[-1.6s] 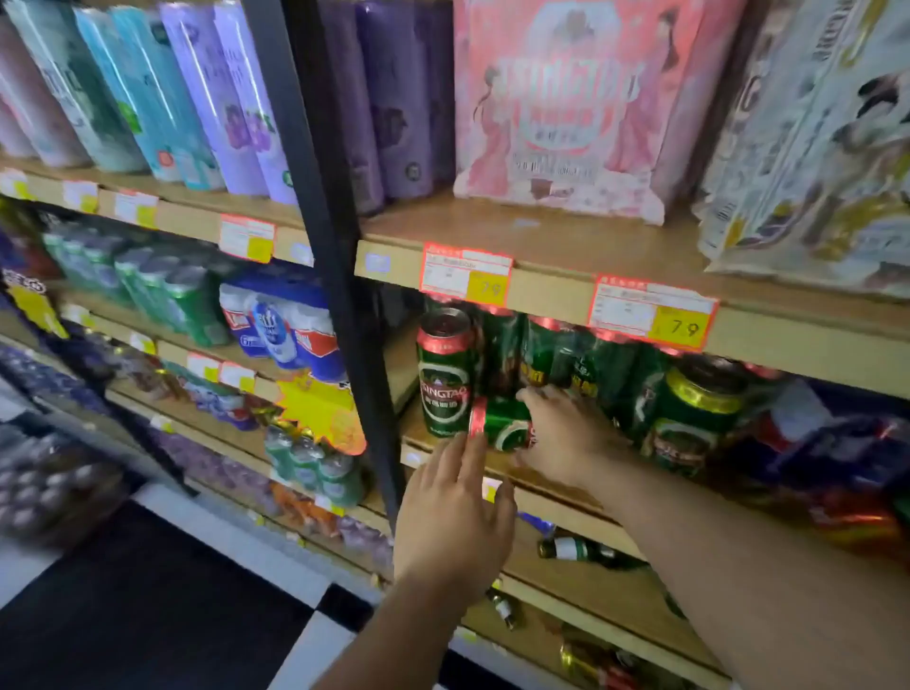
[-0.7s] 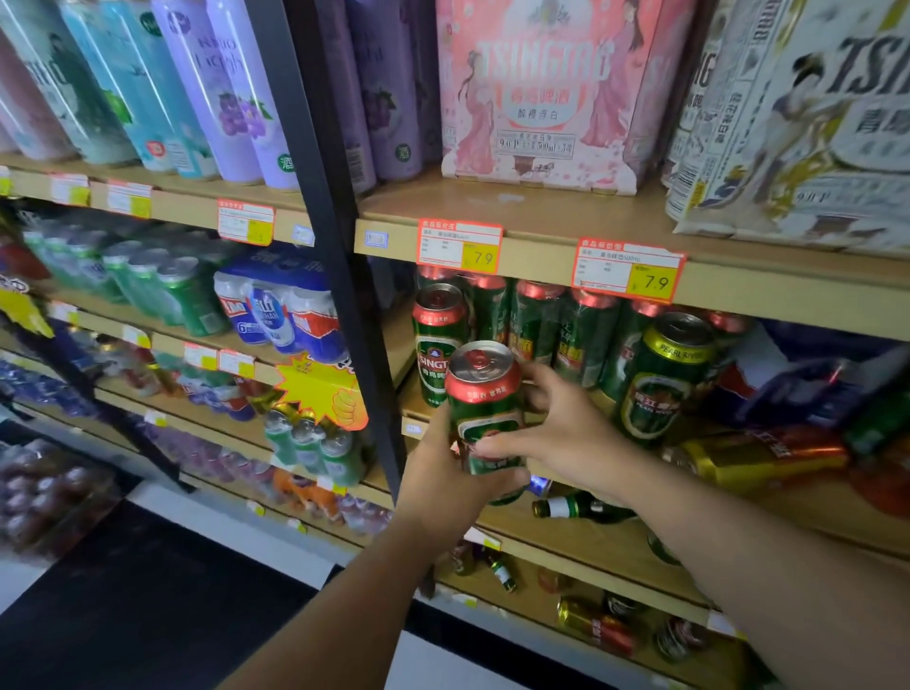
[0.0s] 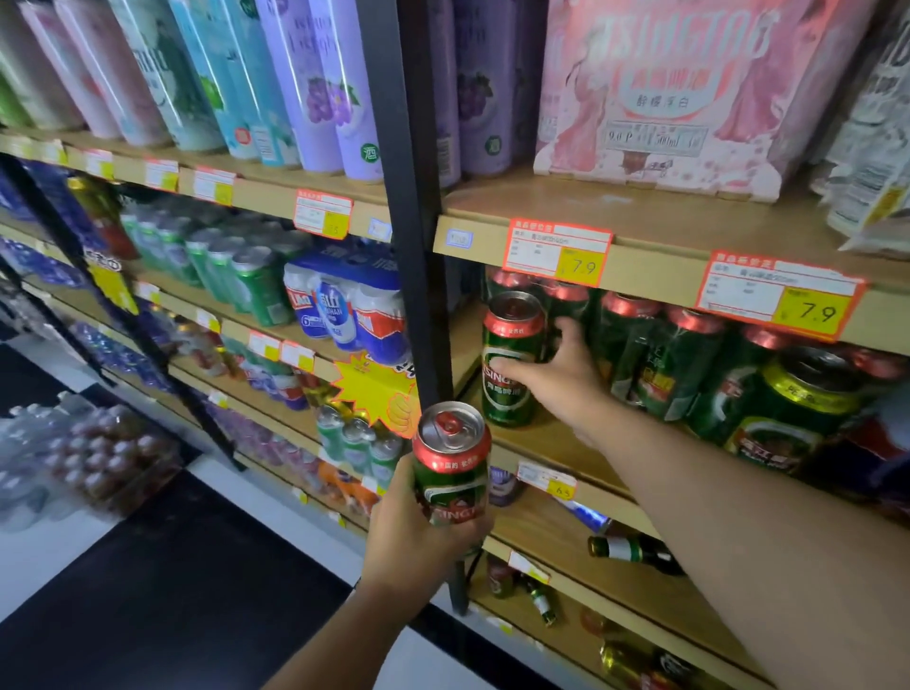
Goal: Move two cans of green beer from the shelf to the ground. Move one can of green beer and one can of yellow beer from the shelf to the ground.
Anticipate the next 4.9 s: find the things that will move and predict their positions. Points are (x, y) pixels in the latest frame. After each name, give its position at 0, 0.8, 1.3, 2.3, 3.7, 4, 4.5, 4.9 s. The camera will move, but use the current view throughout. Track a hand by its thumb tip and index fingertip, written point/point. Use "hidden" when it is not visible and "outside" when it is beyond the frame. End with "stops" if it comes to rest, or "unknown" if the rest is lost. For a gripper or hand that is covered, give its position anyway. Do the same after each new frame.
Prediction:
green Tsingtao can with red rim: (452, 472) (460, 532) (505, 611) outside (466, 689) outside outside outside
green Tsingtao can with red rim: (512, 359) (582, 506) (622, 656) outside outside outside outside outside
left hand: (492, 527)/(456, 466) (496, 598)/(469, 512) (523, 681)/(517, 608) outside/(488, 678) outside/(470, 676) outside outside/(451, 663) outside/(511, 637)
right hand: (492, 360)/(540, 316) (541, 522)/(581, 445) (580, 685)/(613, 599) outside outside/(502, 688) outside/(507, 682) outside/(517, 679) outside/(557, 682)

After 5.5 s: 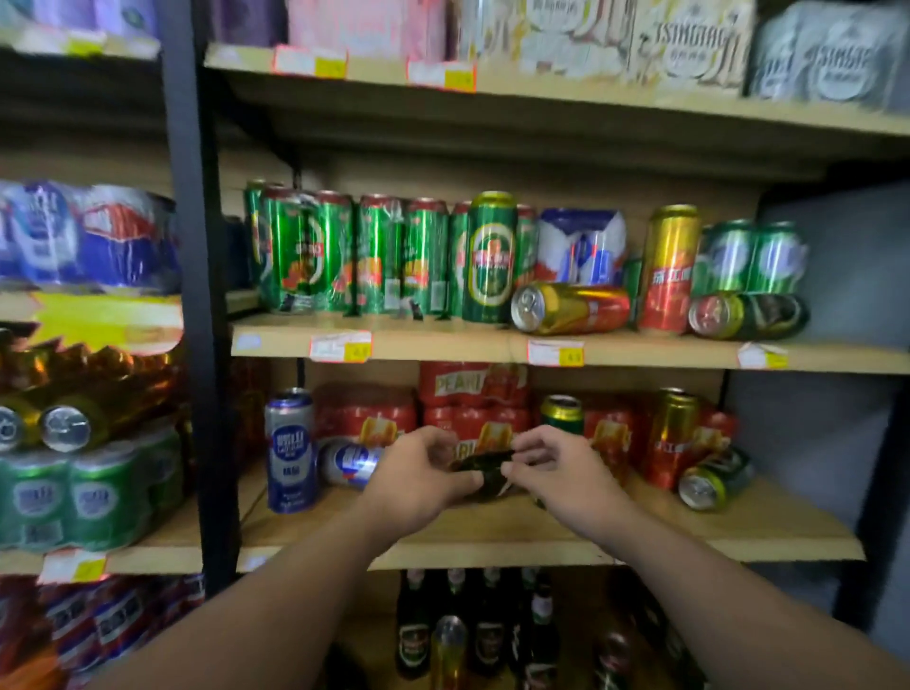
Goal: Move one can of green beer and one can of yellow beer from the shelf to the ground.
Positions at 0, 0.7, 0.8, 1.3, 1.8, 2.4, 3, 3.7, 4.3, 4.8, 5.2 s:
green Pearl River can with yellow rim: (491, 258) (491, 258) (491, 258) (491, 258) (490, 265) (484, 268) (463, 286) (366, 590) outside outside outside
yellow and red beer can: (572, 309) (559, 307) (555, 309) (563, 296) (599, 246) (623, 252) (594, 290) (467, 621) outside outside outside
left hand: (485, 474)/(458, 443) (527, 277)/(507, 263) (522, 268)/(504, 262) (511, 242)/(506, 263) (513, 223)/(474, 217) (520, 231)/(480, 212) (504, 244)/(457, 209) (404, 590)/(368, 521) outside outside outside
right hand: (497, 459)/(504, 447) (545, 334)/(524, 271) (544, 340)/(520, 272) (552, 330)/(524, 276) (595, 218)/(598, 188) (624, 203)/(622, 203) (594, 229)/(591, 226) (452, 584)/(456, 518) outside outside outside

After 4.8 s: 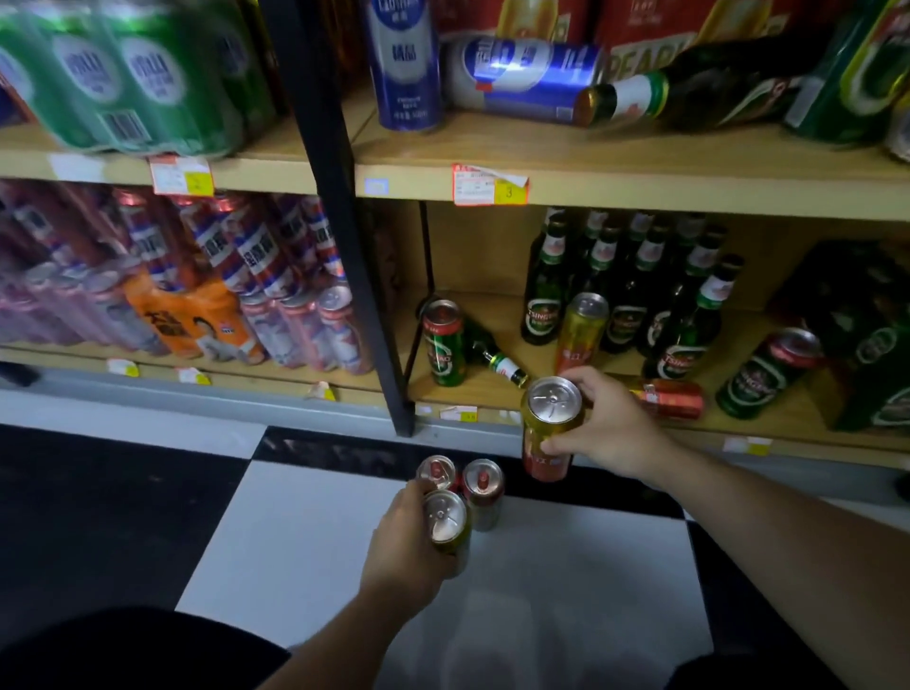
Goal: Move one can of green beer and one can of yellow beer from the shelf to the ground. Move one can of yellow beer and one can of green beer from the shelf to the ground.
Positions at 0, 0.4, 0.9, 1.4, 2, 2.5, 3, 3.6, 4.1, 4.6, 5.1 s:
yellow and red beer can: (549, 427) (495, 414) (450, 416) (442, 426) (447, 434) stops
left hand: (467, 552)/(444, 495) (461, 559)/(437, 515) (441, 543)/(431, 502) (445, 545)/(431, 507) (444, 547)/(431, 508) (452, 553)/(412, 489) (473, 422)/(438, 389) outside unknown
right hand: (538, 449)/(548, 384) (491, 440)/(496, 382) (445, 442)/(450, 394) (448, 453)/(439, 408) (460, 460)/(443, 414) (470, 452)/(457, 401) (506, 416)/(502, 367) outside unknown

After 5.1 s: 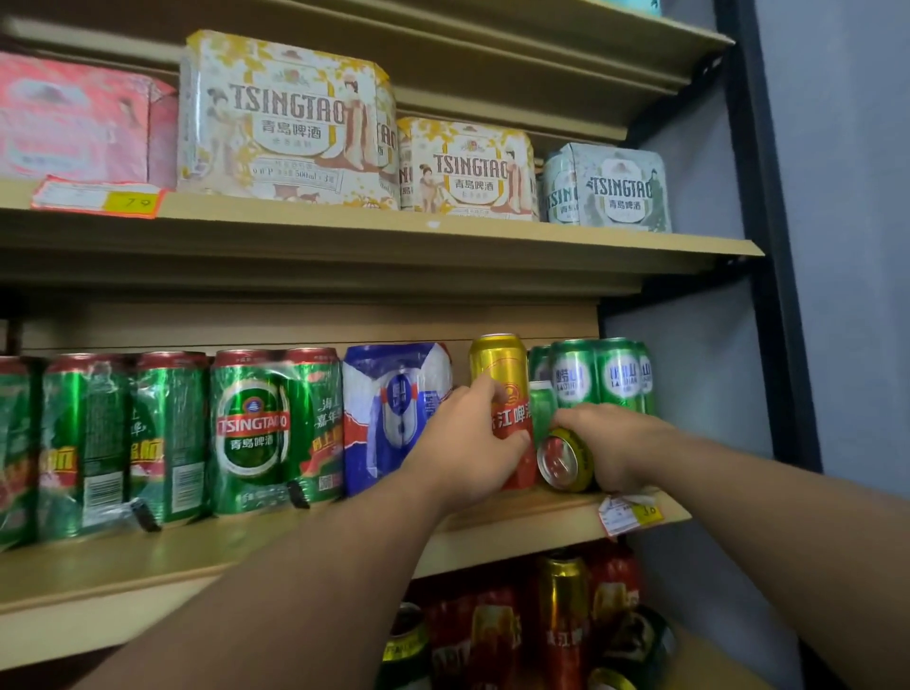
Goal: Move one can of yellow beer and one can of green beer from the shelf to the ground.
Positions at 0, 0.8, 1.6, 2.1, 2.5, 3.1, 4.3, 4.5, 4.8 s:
yellow and red beer can: (503, 408) (504, 413) (492, 400) (285, 664) outside outside outside outside outside
green Pearl River can with yellow rim: (586, 455) (637, 378) (670, 386) outside hidden hidden outside outside outside
left hand: (530, 425)/(512, 387) (519, 375)/(465, 359) (533, 347)/(472, 327) (362, 565)/(292, 516) outside outside outside outside outside
right hand: (589, 473)/(546, 427) (601, 348)/(605, 327) (615, 340)/(619, 320) (412, 567)/(467, 473) outside unknown

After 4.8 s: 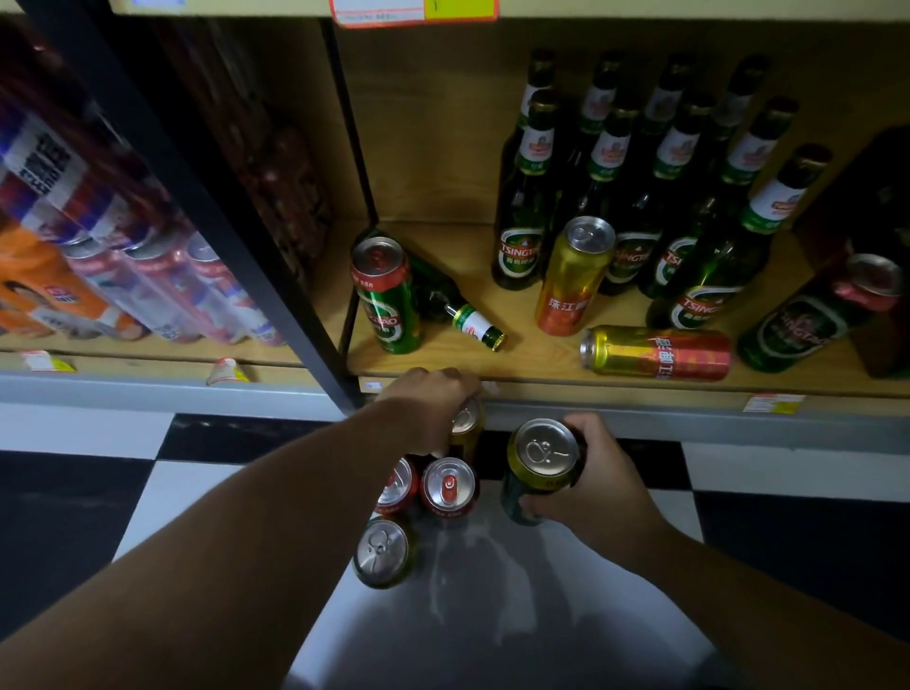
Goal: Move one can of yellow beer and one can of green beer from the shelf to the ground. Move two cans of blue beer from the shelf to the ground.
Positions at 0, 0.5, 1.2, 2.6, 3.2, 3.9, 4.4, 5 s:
green Pearl River can with yellow rim: (384, 552) (384, 552) (384, 552) (385, 553) (363, 631) hidden hidden hidden
green Pearl River can with yellow rim: (539, 469) (537, 475) (486, 554) (446, 566) (438, 631) hidden hidden hidden
left hand: (437, 448)/(478, 387) (425, 439)/(485, 385) (389, 471)/(377, 420) (393, 553)/(364, 522) (408, 517)/(384, 475) outside unknown
right hand: (520, 509)/(546, 432) (520, 517)/(546, 446) (461, 586)/(493, 516) (415, 602)/(457, 526) (450, 490)/(489, 444) outside unknown

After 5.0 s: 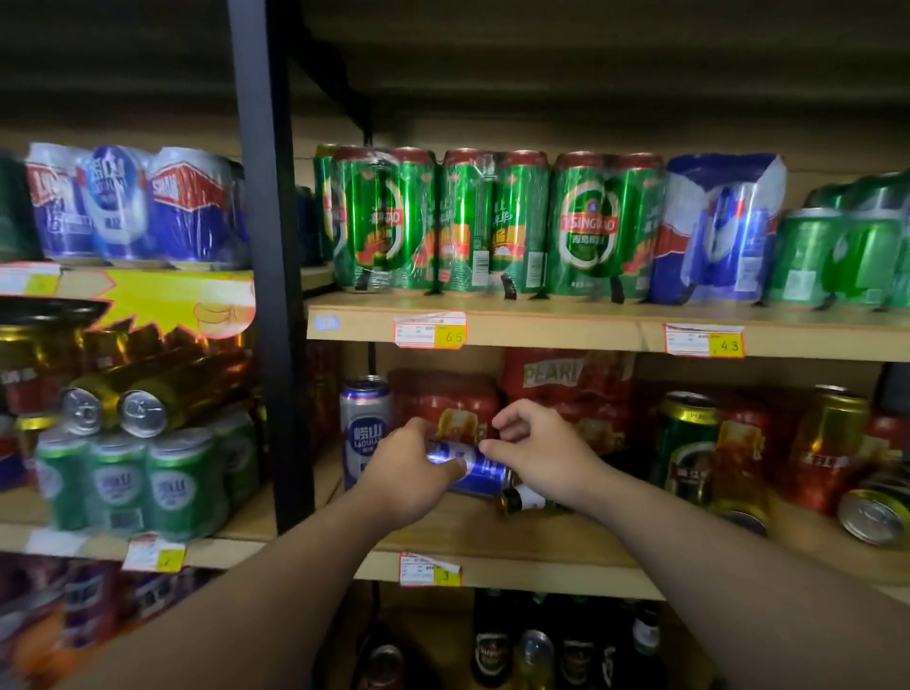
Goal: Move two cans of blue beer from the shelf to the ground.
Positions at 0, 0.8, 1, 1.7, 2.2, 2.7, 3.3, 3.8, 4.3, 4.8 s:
blue and silver Laoshan can: (466, 468) (452, 463) (451, 455) (443, 442) (395, 520) (332, 579) (341, 593) (408, 675) outside outside
blue and silver Laoshan can: (365, 430) (365, 430) (365, 430) (365, 430) (365, 430) (365, 430) (394, 442) (510, 529) outside outside
left hand: (467, 456)/(442, 430) (440, 486)/(428, 457) (447, 486)/(432, 460) (445, 419)/(424, 417) (422, 479)/(396, 452) (356, 543)/(342, 498) (369, 569)/(348, 514) (443, 657)/(399, 578) outside outside
right hand: (477, 441)/(490, 428) (436, 492)/(445, 452) (438, 482)/(449, 434) (425, 492)/(453, 423) (432, 525)/(440, 446) (355, 437)/(397, 396) (358, 449)/(378, 410) (490, 533)/(489, 473) outside outside

